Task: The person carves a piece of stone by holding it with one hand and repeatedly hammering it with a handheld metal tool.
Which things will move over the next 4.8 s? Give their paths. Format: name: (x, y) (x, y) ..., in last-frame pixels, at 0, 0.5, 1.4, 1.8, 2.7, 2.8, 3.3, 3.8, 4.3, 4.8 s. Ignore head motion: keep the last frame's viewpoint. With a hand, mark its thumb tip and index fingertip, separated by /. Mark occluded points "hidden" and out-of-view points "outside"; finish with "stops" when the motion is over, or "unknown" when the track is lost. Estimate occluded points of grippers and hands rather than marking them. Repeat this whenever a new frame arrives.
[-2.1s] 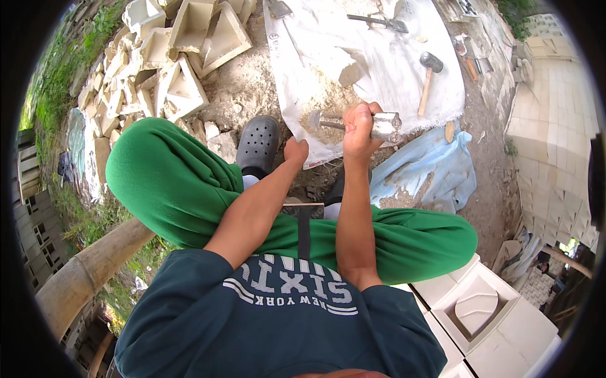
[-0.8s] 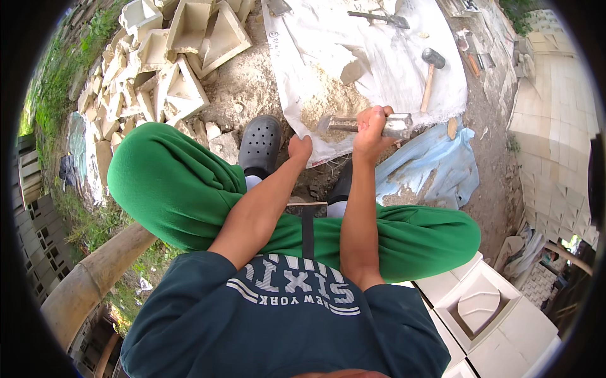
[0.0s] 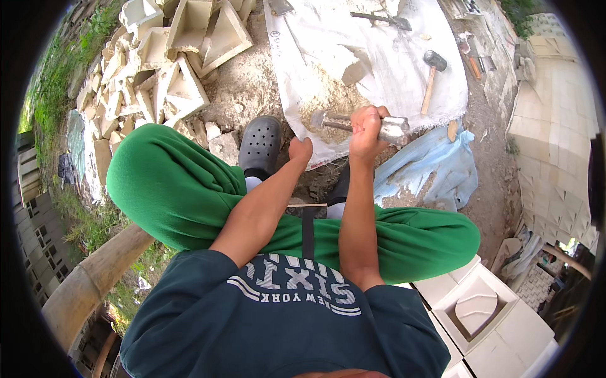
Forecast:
bundle of metal chisels: (363, 124) (346, 116) (356, 118) (368, 122) (349, 79) (352, 81) (339, 101) (346, 103) (396, 100) (374, 101)
left hand: (307, 139)/(304, 140) (309, 138)/(305, 139) (304, 135)/(298, 129) (304, 135)/(297, 130) (306, 136)/(301, 133) (305, 136)/(301, 132) (305, 137)/(300, 136) (305, 132)/(298, 131) (303, 124)/(294, 117) (304, 122)/(297, 116)
right hand: (370, 111)/(370, 126) (347, 97)/(346, 112) (354, 99)/(355, 116) (375, 104)/(373, 114) (338, 60)/(340, 76) (341, 58)/(343, 75) (333, 83)/(335, 99) (346, 85)/(344, 96) (405, 87)/(404, 101) (379, 85)/(383, 100)

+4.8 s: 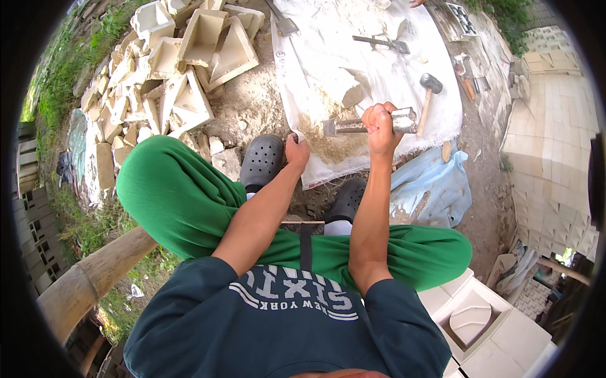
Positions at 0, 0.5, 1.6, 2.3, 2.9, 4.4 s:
bundle of metal chisels: (373, 124) (368, 115) (347, 106) (355, 106) (360, 102) (325, 86)
left hand: (304, 142)/(298, 135) (303, 142)/(295, 137) (299, 140)/(293, 134) (316, 116)/(304, 95) (303, 129)/(289, 122) (308, 135)/(286, 129)
right hand: (379, 109)/(382, 124) (368, 101)/(368, 116) (338, 93)/(337, 103) (352, 86)/(349, 93) (357, 84)/(357, 99) (324, 62)/(330, 74)

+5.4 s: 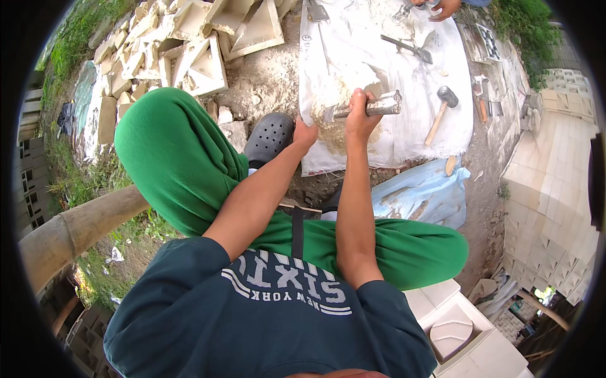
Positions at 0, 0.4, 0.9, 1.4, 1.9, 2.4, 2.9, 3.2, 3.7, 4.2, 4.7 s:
bundle of metal chisels: (361, 108) (381, 117) (392, 132) (359, 120) (365, 99) (363, 105) (385, 103) (365, 93) (361, 97) (379, 104) (382, 113)
left hand: (314, 125)/(302, 114) (310, 125)/(305, 119) (309, 128)/(307, 124) (307, 141)/(306, 139) (309, 140)/(307, 139) (313, 137)/(308, 134) (312, 127)/(306, 120) stops
right hand: (358, 90)/(355, 102) (378, 97)/(377, 109) (385, 108)/(385, 129) (349, 103)/(349, 118) (357, 84)/(354, 93) (366, 85)/(365, 100) (391, 81)/(391, 102) (368, 73)/(366, 83) (362, 76)/(363, 88) (379, 80)/(376, 95) (381, 90)/(378, 107)

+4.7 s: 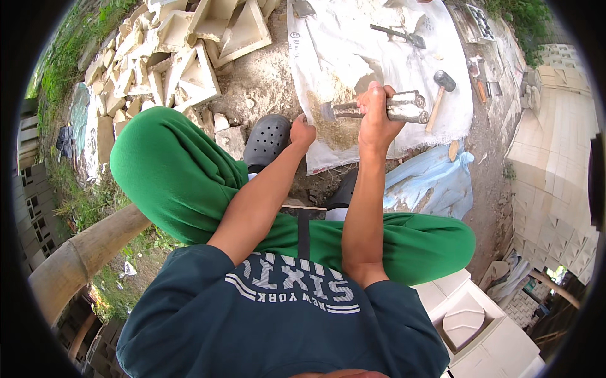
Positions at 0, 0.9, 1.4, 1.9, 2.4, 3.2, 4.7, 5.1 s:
bundle of metal chisels: (377, 109) (366, 107) (371, 115) (388, 121) (387, 120) (364, 114) (353, 90) (375, 93)
left hand: (310, 126)/(308, 116) (303, 126)/(301, 117) (304, 129)/(304, 123) (307, 131)/(307, 125) (307, 131)/(307, 125) (308, 131)/(308, 127) stops
right hand: (374, 85)/(372, 103) (359, 87)/(357, 96) (369, 92)/(366, 102) (387, 92)/(384, 111) (389, 91)/(386, 112) (356, 92)/(354, 104) (347, 73)/(348, 82) (364, 75)/(365, 90)

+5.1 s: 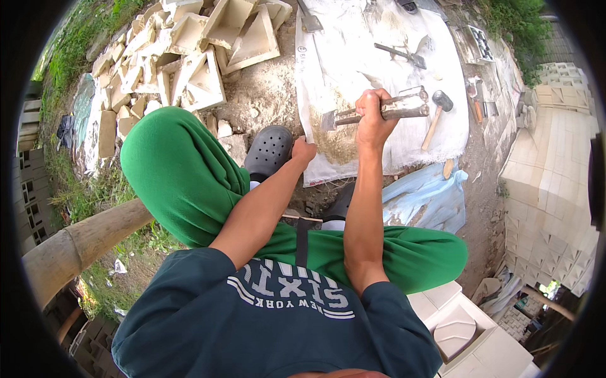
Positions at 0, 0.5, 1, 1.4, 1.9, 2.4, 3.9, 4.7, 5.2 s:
bundle of metal chisels: (377, 111) (363, 114) (372, 115) (391, 124) (368, 119) (358, 109) (373, 134) (404, 152) (370, 134)
right hand: (368, 93)/(368, 107) (363, 95)/(366, 108) (379, 93)/(385, 96) (395, 103)/(394, 114) (364, 103)/(365, 116) (353, 91)/(355, 99) (367, 117)/(362, 132) (399, 128)/(395, 144) (364, 118)/(356, 126)

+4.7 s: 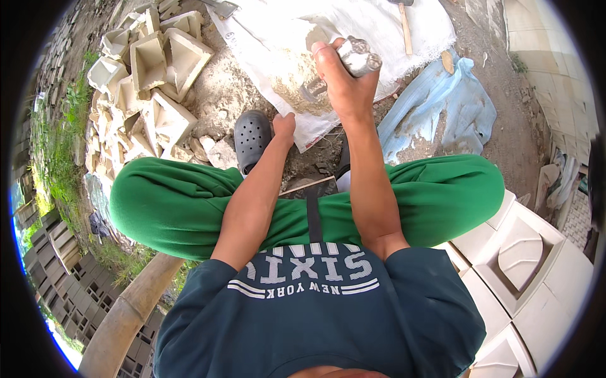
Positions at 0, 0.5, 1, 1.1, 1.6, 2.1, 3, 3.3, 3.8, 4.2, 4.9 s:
bundle of metal chisels: (341, 69) (309, 72) (281, 72) (281, 68) (303, 73) (339, 64) (335, 83) (339, 80) (354, 80) (359, 84) (330, 83)
right hand: (318, 48)/(324, 67) (291, 62)/(290, 74) (263, 70)/(267, 80) (267, 67)/(269, 74) (282, 60)/(291, 74) (318, 47)/(326, 61) (331, 65)/(336, 71) (333, 57)/(338, 63) (353, 55)/(361, 69) (360, 59)/(366, 77) (322, 65)/(329, 80)

